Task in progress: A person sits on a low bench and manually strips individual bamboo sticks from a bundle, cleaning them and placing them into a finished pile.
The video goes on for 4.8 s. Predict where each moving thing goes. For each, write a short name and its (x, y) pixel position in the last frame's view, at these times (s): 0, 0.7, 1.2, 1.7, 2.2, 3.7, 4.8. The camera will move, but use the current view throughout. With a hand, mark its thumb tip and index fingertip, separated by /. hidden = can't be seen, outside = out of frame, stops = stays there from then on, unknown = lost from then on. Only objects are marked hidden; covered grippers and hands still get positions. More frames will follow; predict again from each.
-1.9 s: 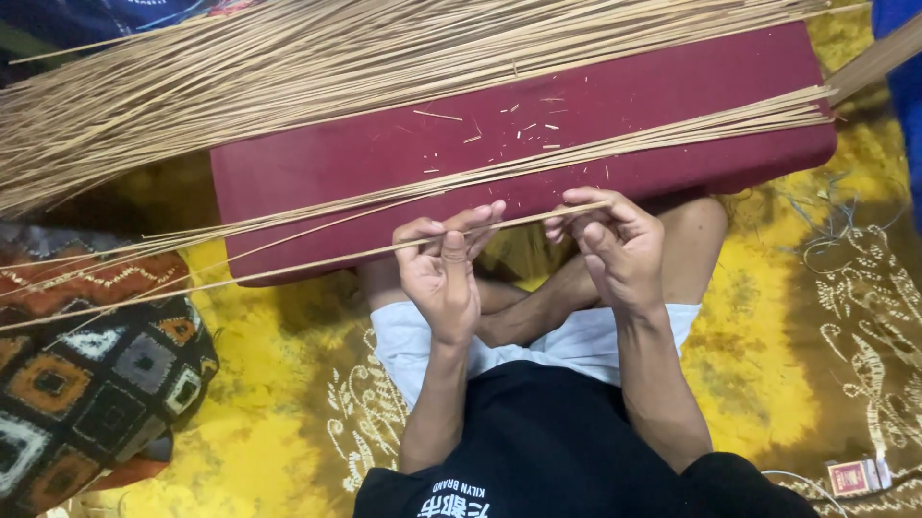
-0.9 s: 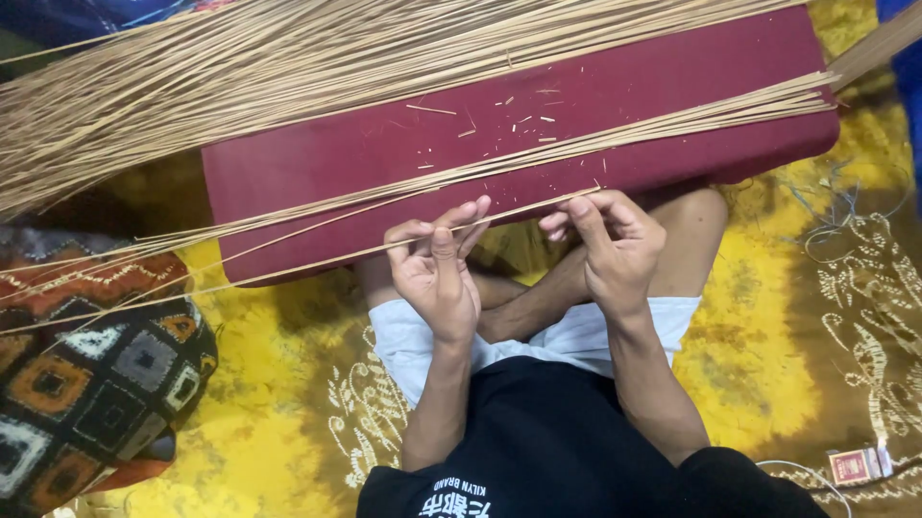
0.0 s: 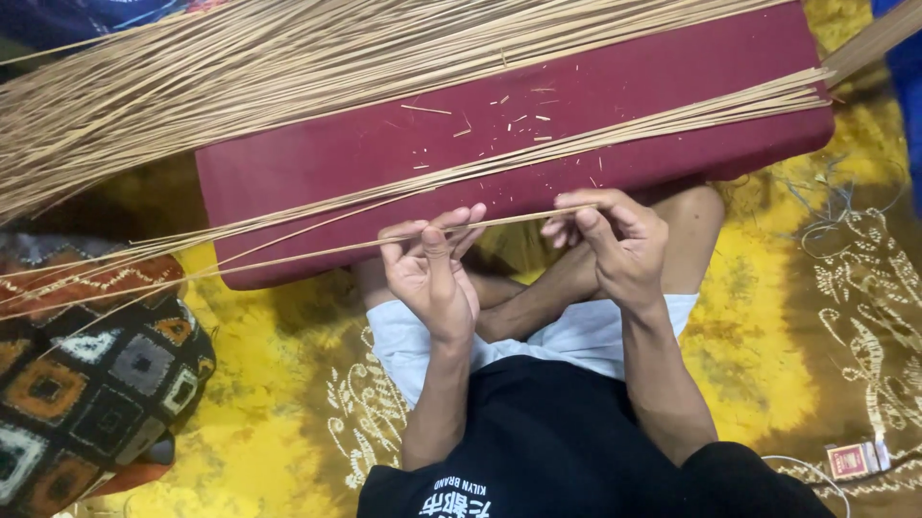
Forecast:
thin bamboo stick: (303, 256) (301, 262) (303, 262) (305, 265) (308, 252) (447, 182) (449, 182)
left hand: (428, 229)/(421, 227) (425, 228)/(420, 227) (429, 230)/(423, 227) (449, 225)/(442, 222) (469, 221)/(455, 210) (328, 203)/(353, 232) (366, 197)/(355, 182)
right hand: (576, 209)/(554, 199) (565, 208)/(556, 202) (585, 198)/(555, 198) (580, 191)/(554, 211) (568, 197)/(546, 195) (799, 79)/(827, 74) (649, 108)/(656, 93)

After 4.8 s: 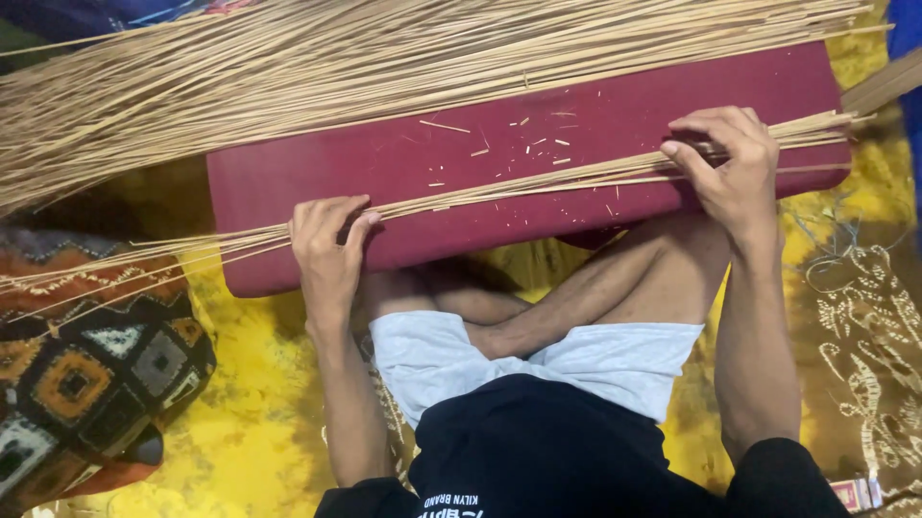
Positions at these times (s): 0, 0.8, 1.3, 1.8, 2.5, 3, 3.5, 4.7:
thin bamboo stick: hidden hidden (561, 141) (581, 220) (580, 232) (604, 226) (648, 228) (656, 249)
left hand: (376, 214)/(367, 199) (339, 126)/(345, 111) (288, 150)/(289, 155) (326, 245)/(353, 248) (339, 270)/(364, 267) (386, 257)/(425, 250) (421, 256)/(460, 252) (435, 277)/(446, 284)
right hand: (666, 140)/(674, 126) (649, 38)/(659, 30) (758, 113)/(805, 141) (792, 190)/(768, 192) (716, 232)/(700, 225) (671, 201)/(647, 214) (599, 214)/(580, 229) (594, 239)/(578, 252)

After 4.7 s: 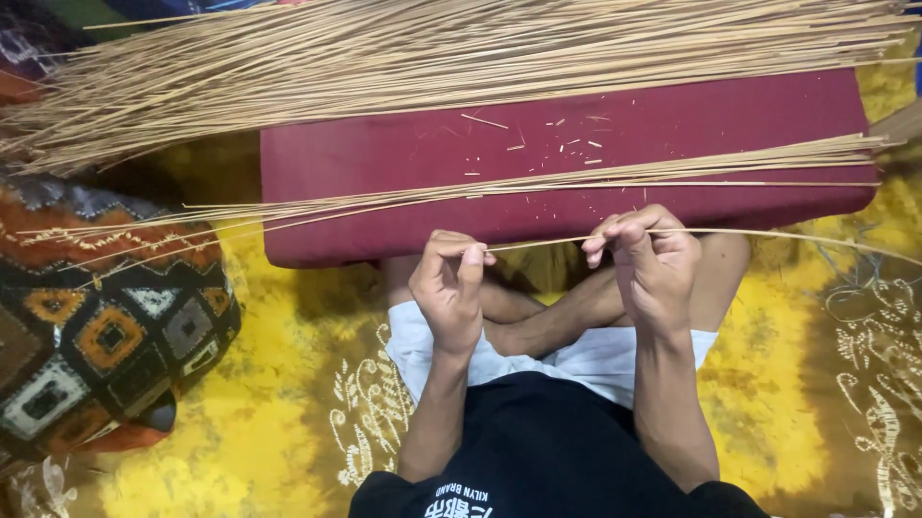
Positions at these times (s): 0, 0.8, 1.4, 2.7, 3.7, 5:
thin bamboo stick: (691, 230) (692, 236) (703, 237) (710, 231) (697, 232) (704, 261)
left hand: (476, 242)/(484, 251) (484, 247)/(488, 243) (501, 250)/(496, 258) (507, 247)/(512, 250) (517, 252)/(503, 233) (478, 246)/(499, 252)
right hand: (629, 222)/(611, 235) (637, 227)/(618, 239) (643, 227)/(626, 238) (644, 226)/(626, 239) (633, 225)/(617, 236) (573, 256)/(563, 262)

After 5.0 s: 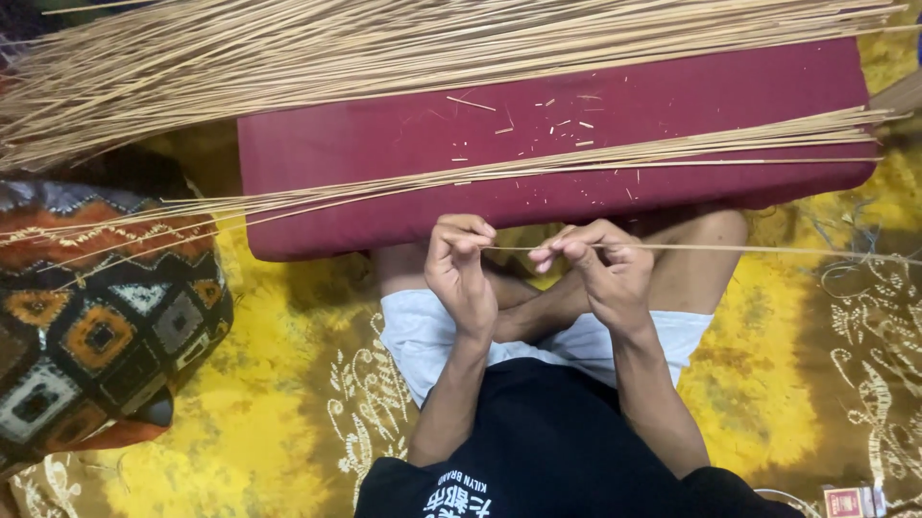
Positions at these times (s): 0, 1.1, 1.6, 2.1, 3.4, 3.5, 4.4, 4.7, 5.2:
thin bamboo stick: (699, 248) (691, 226) (691, 226) (692, 233) (648, 227) (640, 229) (600, 227) (580, 238) (554, 241)
left hand: (465, 238)/(487, 242) (403, 275)/(451, 209) (436, 257)/(478, 253) (449, 258)/(497, 259) (502, 238)/(513, 236) (486, 239)/(502, 239) (481, 233)/(493, 240) (457, 237)/(487, 246) (472, 239)/(487, 246)
right hand: (564, 244)/(553, 250) (588, 230)/(572, 238) (582, 229)/(569, 238) (560, 239)/(551, 249) (548, 233)/(548, 244) (551, 234)/(548, 239) (565, 228)/(556, 230) (534, 248)/(533, 246) (535, 245)/(532, 242)

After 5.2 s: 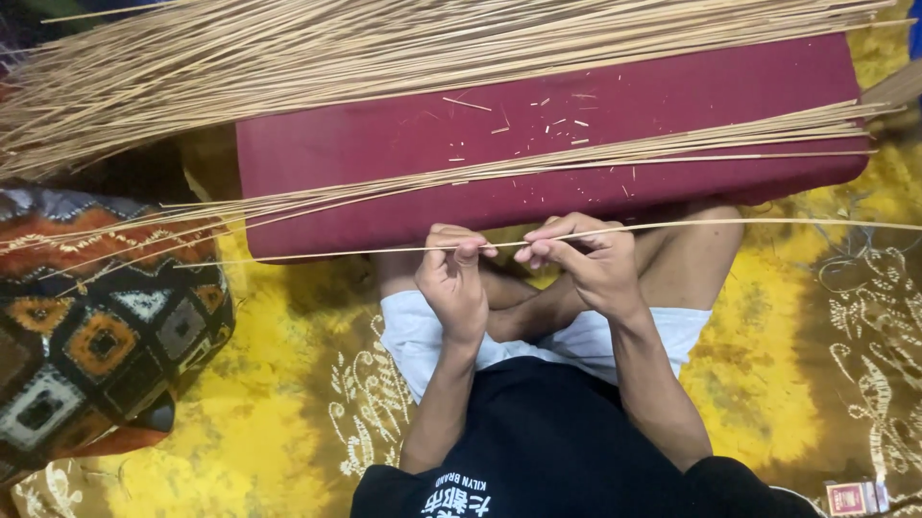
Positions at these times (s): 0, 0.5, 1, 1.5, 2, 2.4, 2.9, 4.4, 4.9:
thin bamboo stick: (550, 239) (546, 242) (540, 248) (557, 232) (540, 228) (547, 227) (524, 234) (476, 244) (471, 243)
left hand: (469, 238)/(484, 245) (467, 244)/(483, 252) (497, 273)/(504, 265) (451, 236)/(462, 241) (449, 239)/(455, 240) (434, 239)/(440, 238) (464, 233)/(465, 235) (457, 237)/(459, 241) (444, 241)/(444, 240)
right hand: (532, 244)/(529, 241) (518, 257)/(520, 246) (528, 240)/(525, 254) (546, 218)/(539, 229) (574, 217)/(566, 222) (579, 217)/(565, 224) (580, 218)/(566, 226) (577, 225)/(560, 233) (558, 238)/(546, 235)

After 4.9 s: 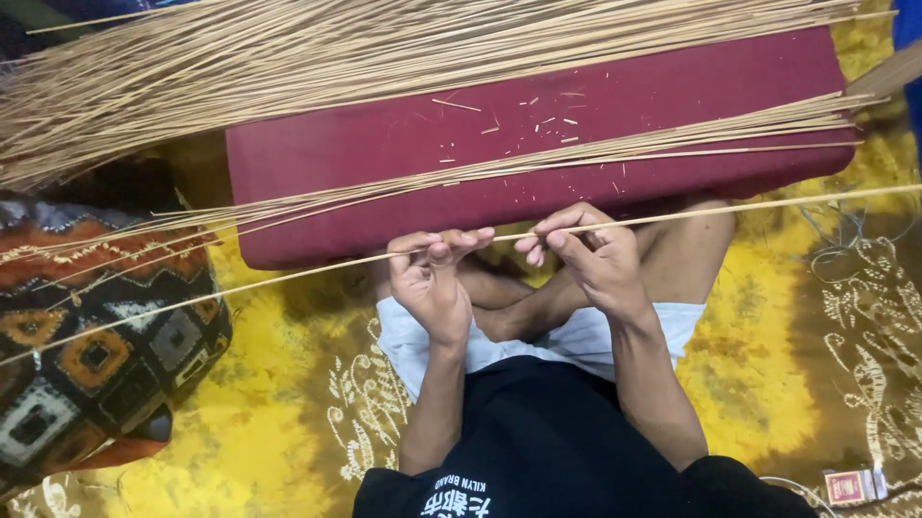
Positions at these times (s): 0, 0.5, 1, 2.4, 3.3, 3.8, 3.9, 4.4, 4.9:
thin bamboo stick: (461, 243) (462, 248) (463, 242) (455, 240) (414, 242) (416, 238) (423, 236) (429, 248) (396, 246)
left hand: (434, 242)/(434, 240) (462, 241)/(461, 241) (453, 236)/(459, 237) (459, 231)/(461, 233) (454, 231)/(461, 235) (451, 231)/(466, 230) (458, 226)/(470, 229) (454, 245)/(469, 240) (486, 224)/(482, 227)
right hand: (547, 235)/(536, 232) (551, 236)/(542, 237) (542, 236)/(534, 234) (572, 211)/(556, 220) (562, 222)/(552, 227) (576, 215)/(561, 219) (583, 213)/(569, 215) (569, 224)/(561, 232) (602, 200)/(591, 208)

